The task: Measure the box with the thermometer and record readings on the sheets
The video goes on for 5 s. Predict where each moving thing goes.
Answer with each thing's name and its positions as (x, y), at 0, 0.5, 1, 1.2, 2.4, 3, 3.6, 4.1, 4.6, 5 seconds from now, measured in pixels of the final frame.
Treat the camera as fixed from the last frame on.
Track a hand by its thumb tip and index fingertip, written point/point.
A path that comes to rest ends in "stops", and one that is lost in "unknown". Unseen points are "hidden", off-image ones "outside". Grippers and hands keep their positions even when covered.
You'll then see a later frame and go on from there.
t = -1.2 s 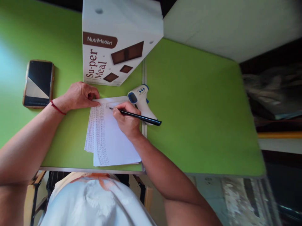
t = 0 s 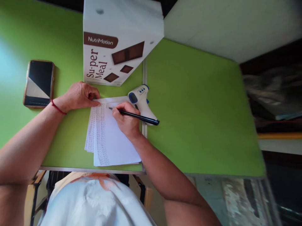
black pen: (134, 116) (137, 120) (120, 138) stops
white and blue infrared thermometer: (142, 102) (142, 102) (142, 102) (140, 99) (122, 104) stops
white Super Meal box: (118, 44) (118, 44) (114, 46) (113, 47) (111, 57) (111, 57) (112, 56) (113, 56) stops
left hand: (99, 104)/(95, 101) (97, 98)/(92, 99) unknown
right hand: (113, 108)/(114, 112) (121, 105)/(118, 104) (128, 106)/(122, 104) (130, 108)/(140, 101) (110, 109)/(108, 110) (109, 109)/(108, 110) (109, 109)/(107, 110) (109, 109)/(108, 112) (108, 110)/(107, 110) (110, 109)/(110, 110)

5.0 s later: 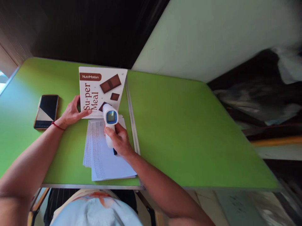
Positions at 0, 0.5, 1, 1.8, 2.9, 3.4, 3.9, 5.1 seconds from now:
black pen: (115, 152) (115, 152) (115, 152) (133, 131) (125, 131) stops
white and blue infrared thermometer: (110, 122) (126, 114) (131, 118) stops
white Super Meal box: (101, 92) (96, 84) (104, 86) stops
left hand: (92, 113)/(87, 99) (88, 102)/(80, 96) (85, 102)/(81, 104) (97, 126)/(96, 119) stops
right hand: (104, 127)/(105, 128) (122, 121)/(127, 117) (118, 125)/(122, 119) (115, 125)/(109, 126) (106, 127)/(107, 129) stops

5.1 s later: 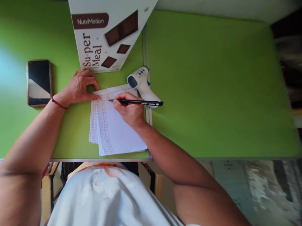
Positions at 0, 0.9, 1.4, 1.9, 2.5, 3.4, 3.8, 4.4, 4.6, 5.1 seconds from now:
black pen: (136, 102) (139, 102) (138, 101) (139, 101) (120, 109) (119, 126) stops
white and blue infrared thermometer: (143, 85) (143, 85) (143, 85) (143, 85) (143, 85) (141, 78) (122, 92) (119, 93) stops
white Super Meal box: (108, 32) (108, 32) (108, 32) (108, 32) (108, 32) (93, 22) (107, 41) stops
left hand: (99, 99)/(95, 92) (98, 99)/(95, 91) (99, 99)/(94, 92) (99, 99)/(95, 92) (96, 70)/(82, 44) (86, 64)/(79, 62) (90, 75)/(87, 70) (94, 81)/(86, 67) stops
right hand: (113, 100)/(113, 102) (116, 100)/(116, 103) (115, 99)/(114, 102) (115, 99)/(114, 102) (125, 97)/(111, 95) (130, 88)/(130, 87) (116, 98)/(112, 103) (112, 99)/(109, 99) stops

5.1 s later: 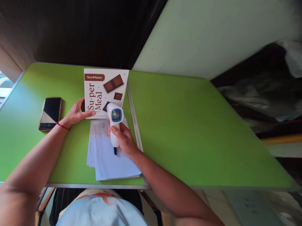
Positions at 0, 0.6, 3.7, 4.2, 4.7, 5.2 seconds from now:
black pen: (115, 150) (115, 150) (128, 135) (133, 126) (131, 130) (130, 131)
white and blue infrared thermometer: (115, 122) (116, 123) (136, 120) stops
white Super Meal box: (105, 92) (105, 93) hidden hidden (115, 88) (115, 87)
right hand: (109, 126)/(107, 127) (109, 127)/(111, 128) (123, 130)/(123, 121) (115, 123)/(113, 123) (112, 127)/(114, 130) (112, 127)/(113, 131)

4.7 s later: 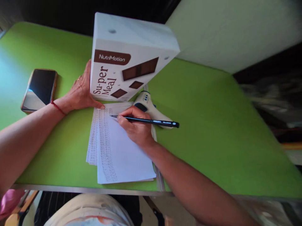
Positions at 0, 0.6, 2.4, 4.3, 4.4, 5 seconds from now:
black pen: (145, 121) (143, 121) (145, 121) (149, 122) (151, 128) (139, 149)
white and blue infrared thermometer: (150, 108) (150, 108) (150, 108) (150, 108) (150, 108) (142, 101)
white Super Meal box: (129, 60) (130, 60) (129, 58) hidden (128, 59) (113, 60)
right hand: (118, 116)/(120, 120) (117, 116)/(119, 121) (119, 116)/(122, 121) (122, 116)/(124, 121) (123, 115)/(123, 118) (138, 110)/(132, 106)

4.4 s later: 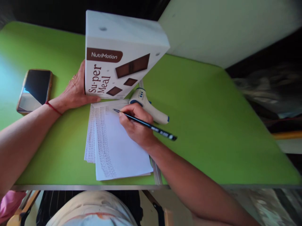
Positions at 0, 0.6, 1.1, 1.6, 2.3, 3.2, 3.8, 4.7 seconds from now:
black pen: (145, 124) (134, 145) stops
white and blue infrared thermometer: (147, 105) (135, 99) (151, 95) (121, 108) (121, 111) (121, 111) (123, 111) (135, 101)
white Super Meal box: (122, 57) (107, 59) (106, 61) (109, 62) (111, 66) stops
left hand: (105, 103)/(99, 73) (94, 85)/(86, 77) (96, 81)/(90, 80) (96, 82)/(94, 81) (97, 88)/(91, 83) (97, 91)/(90, 82) (98, 92)/(89, 81) (99, 91)/(92, 74)
right hand: (119, 113)/(119, 116) (134, 108)/(128, 104) (139, 97)/(137, 100) (115, 107)/(115, 115) (114, 113)/(113, 118) (114, 113)/(113, 118) (117, 112)/(116, 118) (127, 109)/(136, 102)

